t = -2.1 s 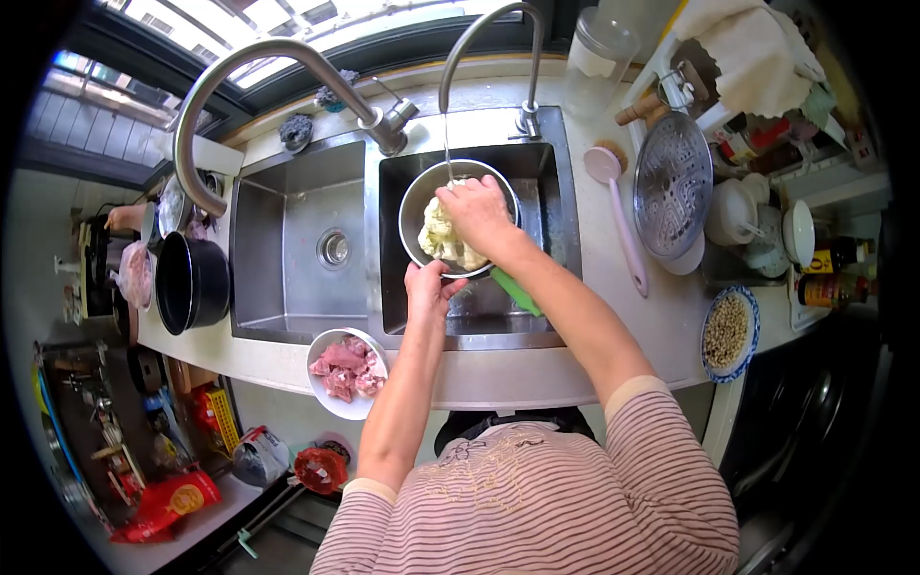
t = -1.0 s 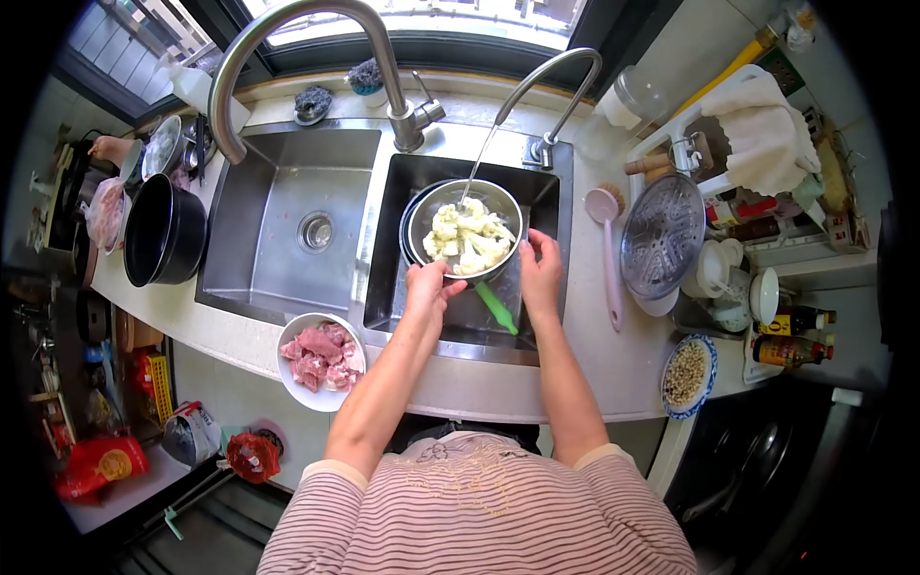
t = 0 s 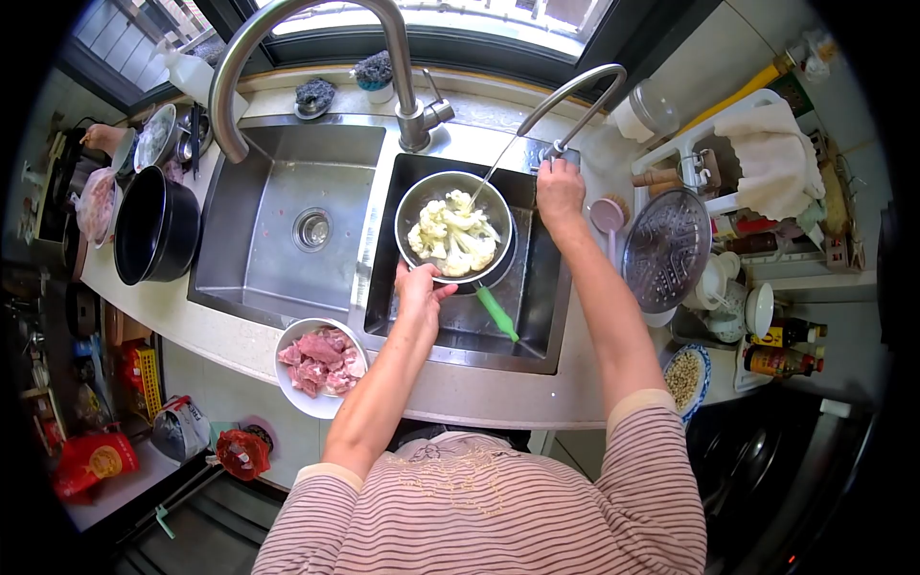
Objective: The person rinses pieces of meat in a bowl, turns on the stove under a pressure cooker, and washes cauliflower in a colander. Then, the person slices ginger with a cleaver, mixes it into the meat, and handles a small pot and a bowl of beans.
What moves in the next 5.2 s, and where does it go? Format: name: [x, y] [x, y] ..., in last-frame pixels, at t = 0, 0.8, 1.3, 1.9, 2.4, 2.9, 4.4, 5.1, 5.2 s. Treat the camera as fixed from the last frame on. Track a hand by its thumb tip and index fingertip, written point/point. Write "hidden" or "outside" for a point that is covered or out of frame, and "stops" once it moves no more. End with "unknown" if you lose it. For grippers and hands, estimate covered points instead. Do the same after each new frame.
metal colander of cauliflower: [453, 227] [443, 234] [452, 239] [468, 250] [523, 333] [594, 382] [614, 381] stops
left hand: [436, 272]/[419, 248] [428, 276]/[405, 256] [435, 278]/[420, 261] [442, 294]/[426, 268] [480, 362]/[473, 322] [559, 397]/[550, 359] [304, 359]/[295, 352] [316, 357]/[308, 342] [318, 363]/[313, 347]
right hand: [547, 175]/[548, 170] [531, 176]/[546, 172] [537, 173]/[544, 172] [535, 171]/[544, 170] [535, 176]/[550, 166] [615, 367]/[627, 347] [363, 382]/[376, 355] [360, 378]/[361, 352] [362, 378]/[363, 352]

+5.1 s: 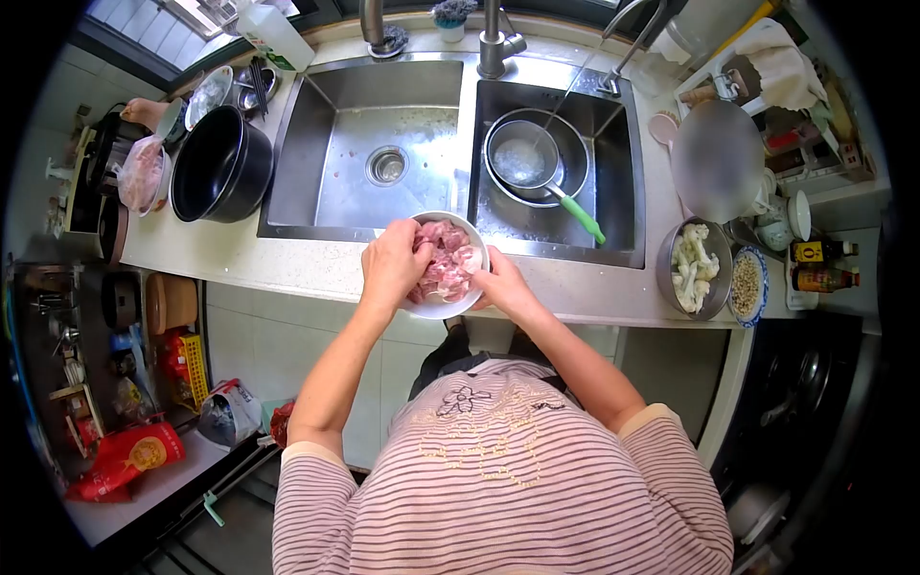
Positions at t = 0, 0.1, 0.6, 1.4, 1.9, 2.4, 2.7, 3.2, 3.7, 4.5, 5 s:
left hand: [430, 247]/[418, 236] [433, 252]/[426, 237] [441, 270]/[448, 242] [463, 274]/[474, 251] [437, 281]/[445, 240] [446, 265]/[439, 237] [457, 280]/[462, 246] [458, 261]/[458, 251] [447, 293]/[456, 248] [469, 273]/[480, 230] [436, 277]/[452, 239]

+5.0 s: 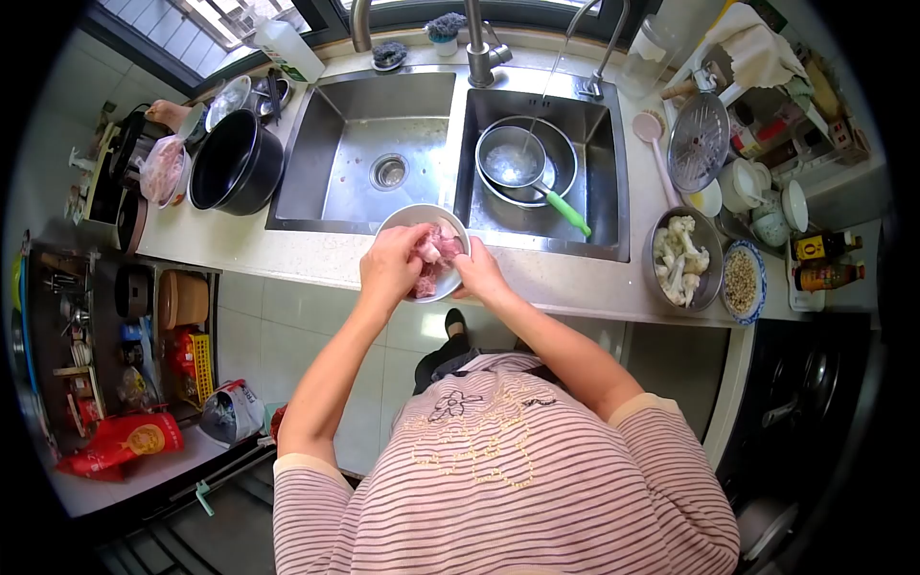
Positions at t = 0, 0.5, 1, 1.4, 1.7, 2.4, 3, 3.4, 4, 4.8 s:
white bowl of raw meat: [423, 253] [423, 253] [431, 236] [436, 226] [438, 226] [437, 226] [480, 197] [524, 169] [523, 169] [360, 169]
left hand: [416, 258]/[431, 223] [417, 263]/[425, 229] [422, 234]/[420, 214] [440, 222]/[440, 220] [443, 221]/[450, 205] [433, 234]/[448, 204] [465, 213]/[475, 192] [520, 176]/[526, 163] [494, 152]/[503, 137] [329, 184]/[329, 181]
right hand: [457, 256]/[457, 244] [456, 259]/[456, 243] [455, 253]/[462, 233] [458, 247]/[471, 227] [458, 248]/[474, 228] [463, 249]/[472, 228] [496, 223]/[513, 203] [540, 200]/[554, 182] [553, 193]/[563, 169] [411, 138]/[455, 132]

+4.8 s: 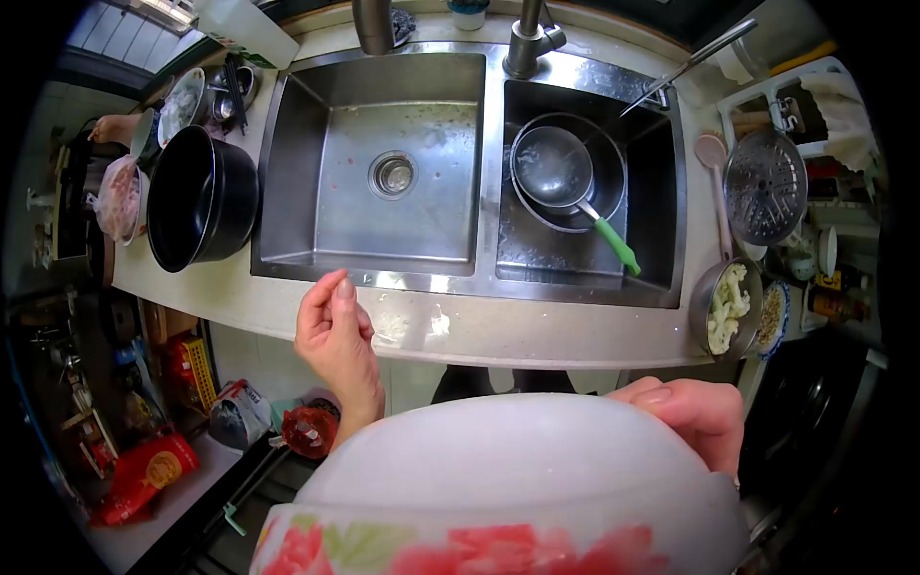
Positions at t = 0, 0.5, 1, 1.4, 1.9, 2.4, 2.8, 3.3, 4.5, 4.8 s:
white bowl of raw meat: [503, 496] [501, 542] [580, 296] [617, 253] [518, 319] [304, 347] [169, 314] [155, 276] hidden hidden
left hand: [343, 282]/[340, 272] [348, 278]/[345, 266] [364, 225]/[361, 220] [409, 240]/[403, 220] [399, 246]/[398, 243] [224, 363]/[242, 377] [167, 397]/[174, 401] [142, 392]/[144, 389] [93, 357]/[90, 357] [88, 345]/[84, 344]
right hand: [637, 540]/[645, 389] [615, 543]/[654, 404] [616, 335]/[613, 260] [635, 291]/[631, 250] [557, 331]/[555, 291] [359, 341]/[361, 304] [201, 312]/[215, 290] [176, 278]/[186, 274] [55, 301]/[52, 302] [54, 292]/[53, 290]

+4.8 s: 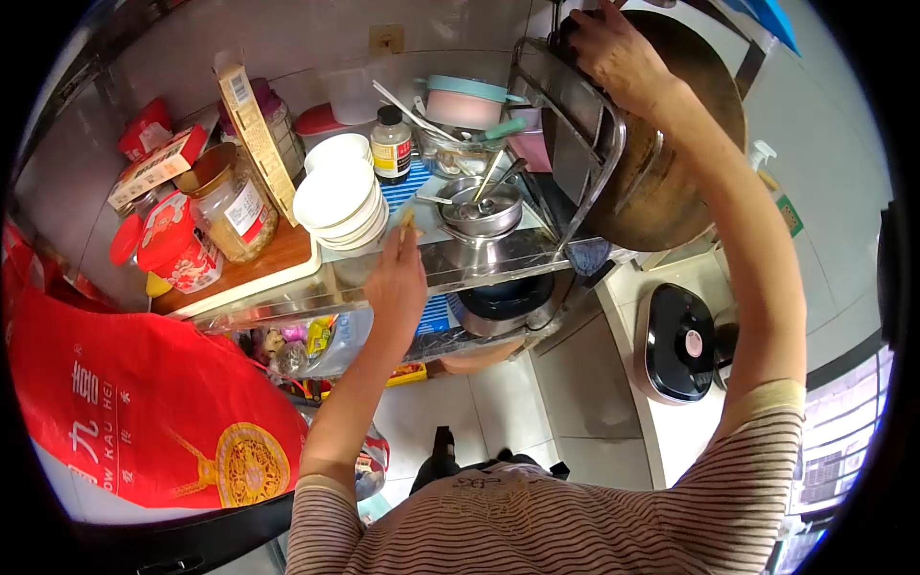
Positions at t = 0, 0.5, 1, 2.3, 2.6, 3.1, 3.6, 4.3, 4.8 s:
piece of ginger: [407, 218] [403, 217] [536, 317] outside outside outside outside stops
steel cleaver: [575, 108] [586, 68] [721, 80] outside outside outside outside outside outside
left hand: [413, 255]/[409, 233] [418, 235]/[416, 225] [558, 337]/[566, 316] outside outside outside outside outside outside
right hand: [598, 73]/[594, 59] [638, 68]/[647, 64] [837, 254]/[844, 248] outside outside outside outside stops

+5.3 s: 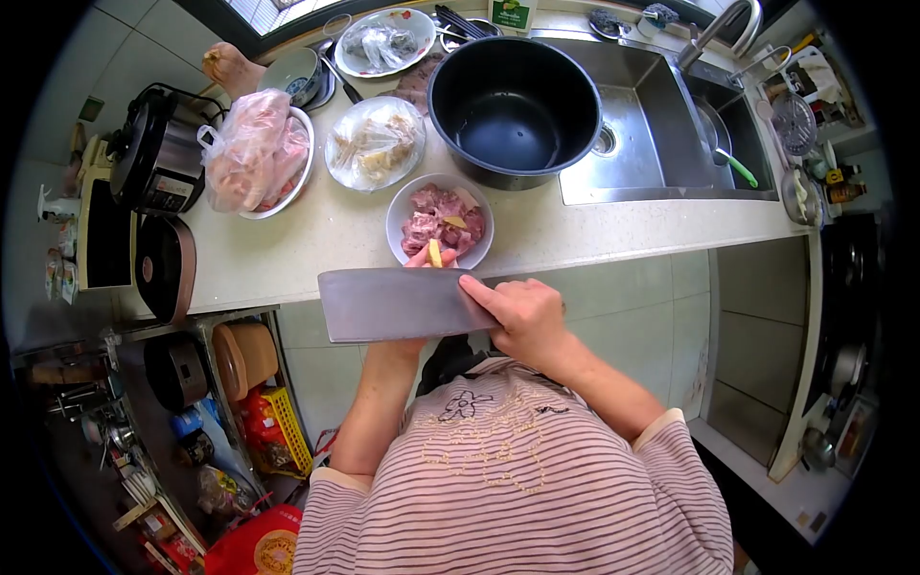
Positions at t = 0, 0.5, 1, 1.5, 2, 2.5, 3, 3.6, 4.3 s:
steel cleaver: [405, 303] [407, 313] [406, 307] [427, 301] [422, 274] [399, 301] [397, 309] [410, 293] [433, 256]
left hand: [406, 266]/[432, 244] [410, 278]/[432, 254] [415, 272]/[434, 246] [417, 283]/[426, 262] [412, 270]/[420, 258] [421, 270]/[441, 253] [424, 275]/[439, 256] [414, 280]/[423, 263] [412, 263]/[415, 253]
right hand: [497, 314]/[467, 278] [497, 317]/[466, 284] [495, 314]/[467, 278] [505, 309]/[482, 276] [503, 294]/[480, 262] [490, 311]/[462, 276] [484, 307]/[460, 274] [498, 299]/[471, 267] [512, 282]/[489, 255]

